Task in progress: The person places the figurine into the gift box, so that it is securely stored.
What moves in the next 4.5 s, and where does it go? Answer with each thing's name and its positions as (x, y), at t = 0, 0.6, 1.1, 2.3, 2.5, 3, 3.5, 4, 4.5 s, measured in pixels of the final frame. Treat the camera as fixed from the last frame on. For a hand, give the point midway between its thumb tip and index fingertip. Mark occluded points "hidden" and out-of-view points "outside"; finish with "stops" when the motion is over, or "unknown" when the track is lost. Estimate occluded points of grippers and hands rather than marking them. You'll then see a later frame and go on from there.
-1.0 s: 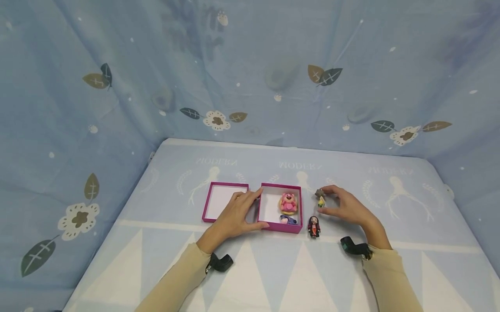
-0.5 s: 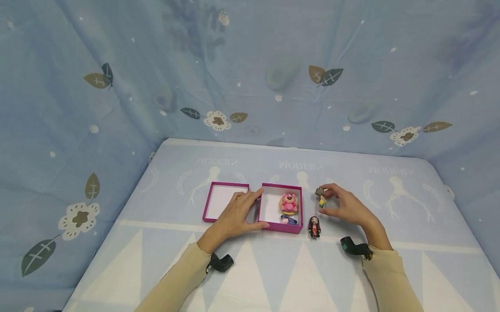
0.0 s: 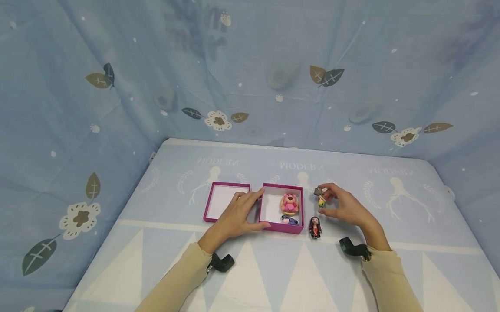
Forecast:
gray-haired figurine in yellow top: (320, 198) (320, 197) (318, 197) (299, 192) (294, 195) (284, 199) (279, 199) (274, 200) (272, 201)
right hand: (317, 200) (315, 200) (314, 200) (295, 195) (290, 197) (280, 200) (274, 201) (271, 200) (268, 201)

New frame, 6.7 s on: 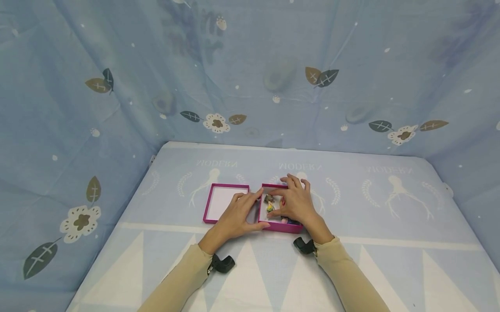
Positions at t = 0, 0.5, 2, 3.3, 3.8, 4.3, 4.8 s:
right hand: (267, 205) (267, 205) (269, 205) (276, 198) (305, 205) (312, 214) (313, 225)

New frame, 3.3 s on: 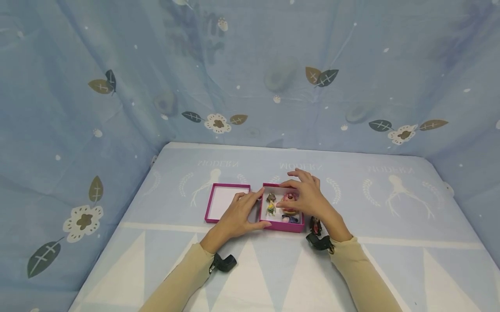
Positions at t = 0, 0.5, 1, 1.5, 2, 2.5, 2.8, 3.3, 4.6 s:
long black-haired figurine: (316, 226) (316, 226) (316, 226) (316, 226) (316, 227) (317, 220) (317, 219) (318, 219) (313, 209)
right hand: (277, 197) (306, 205) (313, 213) (314, 224) (314, 228) (316, 223) (316, 221) (316, 221) (312, 211)

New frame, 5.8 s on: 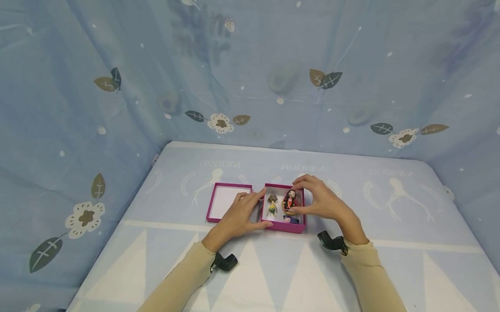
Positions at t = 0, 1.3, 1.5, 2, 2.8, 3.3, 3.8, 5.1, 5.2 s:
long black-haired figurine: (290, 200) (281, 199) (280, 201) (277, 203) (278, 210) stops
right hand: (288, 202) (280, 201) (279, 203) (275, 205) (277, 212) stops

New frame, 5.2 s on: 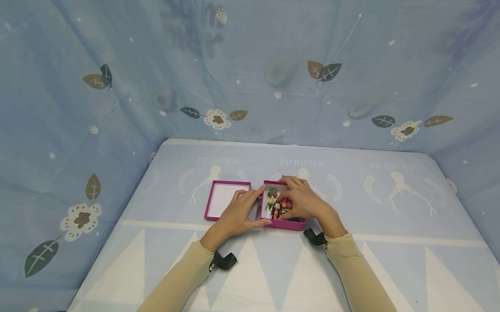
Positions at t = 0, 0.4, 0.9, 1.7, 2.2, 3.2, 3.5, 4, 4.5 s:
right hand: (277, 212) (276, 212) (276, 212) (276, 212) (275, 212) (271, 204) (268, 200) (242, 203) (238, 205)

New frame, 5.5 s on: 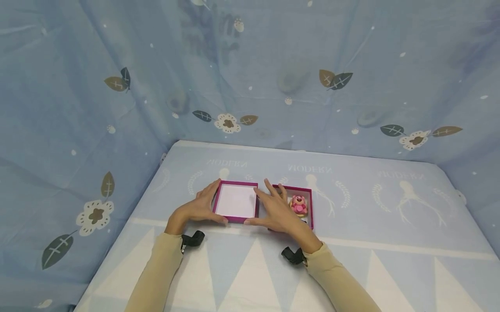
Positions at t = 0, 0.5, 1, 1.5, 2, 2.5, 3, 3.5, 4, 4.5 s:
magenta gift box lid: (236, 202) (238, 193) (254, 186) (276, 186) (284, 183) (287, 178) (290, 173) (295, 169) (298, 166) (297, 165)
left hand: (221, 200) (224, 192) (239, 183) (260, 183) (267, 181) (271, 179) (272, 178) (276, 180) (276, 178) (273, 173)
right hand: (248, 205) (256, 195) (274, 194) (296, 194) (302, 190) (306, 186) (309, 182) (316, 178) (321, 177) (320, 175)

